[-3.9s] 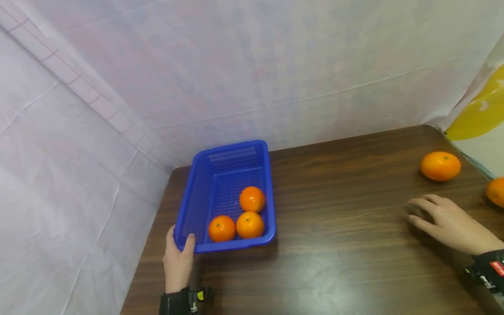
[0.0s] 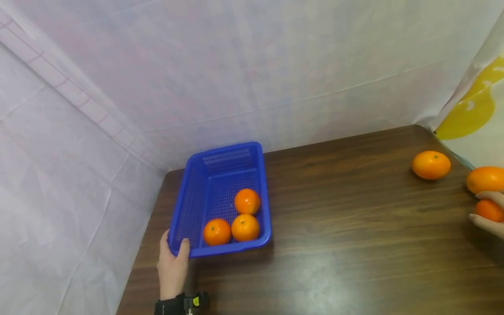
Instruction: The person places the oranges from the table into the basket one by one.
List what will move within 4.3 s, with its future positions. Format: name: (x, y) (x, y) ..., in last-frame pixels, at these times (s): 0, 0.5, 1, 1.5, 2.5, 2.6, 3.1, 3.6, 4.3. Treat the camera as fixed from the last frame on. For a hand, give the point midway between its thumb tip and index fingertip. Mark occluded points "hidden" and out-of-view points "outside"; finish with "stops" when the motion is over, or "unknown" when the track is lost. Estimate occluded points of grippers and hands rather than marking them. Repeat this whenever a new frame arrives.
small deep-orange orange: hidden (463, 201) (447, 198) (428, 190) (392, 184) (388, 183) (363, 181) (340, 175) hidden

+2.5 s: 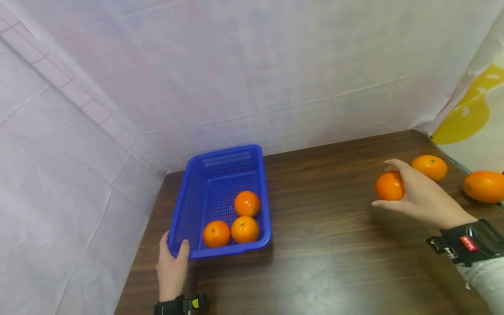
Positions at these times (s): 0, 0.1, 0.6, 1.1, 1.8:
small deep-orange orange: (391, 186) (386, 185) (362, 183) (339, 178) hidden
right hand: (376, 183) (371, 181) (345, 183) (324, 179) unknown

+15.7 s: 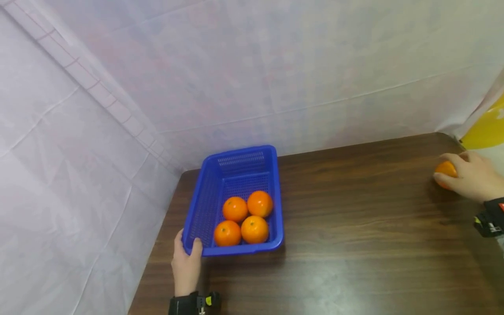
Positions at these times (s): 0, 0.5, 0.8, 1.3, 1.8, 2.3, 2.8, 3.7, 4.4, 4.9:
yellowish orange: (452, 173) (452, 174) (450, 172) (449, 173) (449, 173) (450, 174) (448, 173) (420, 172) (375, 171) (351, 167)
right hand: (435, 164) (436, 163) (434, 164) (433, 167) (436, 170) (436, 171) (436, 170) (405, 169) (360, 168) (337, 164)

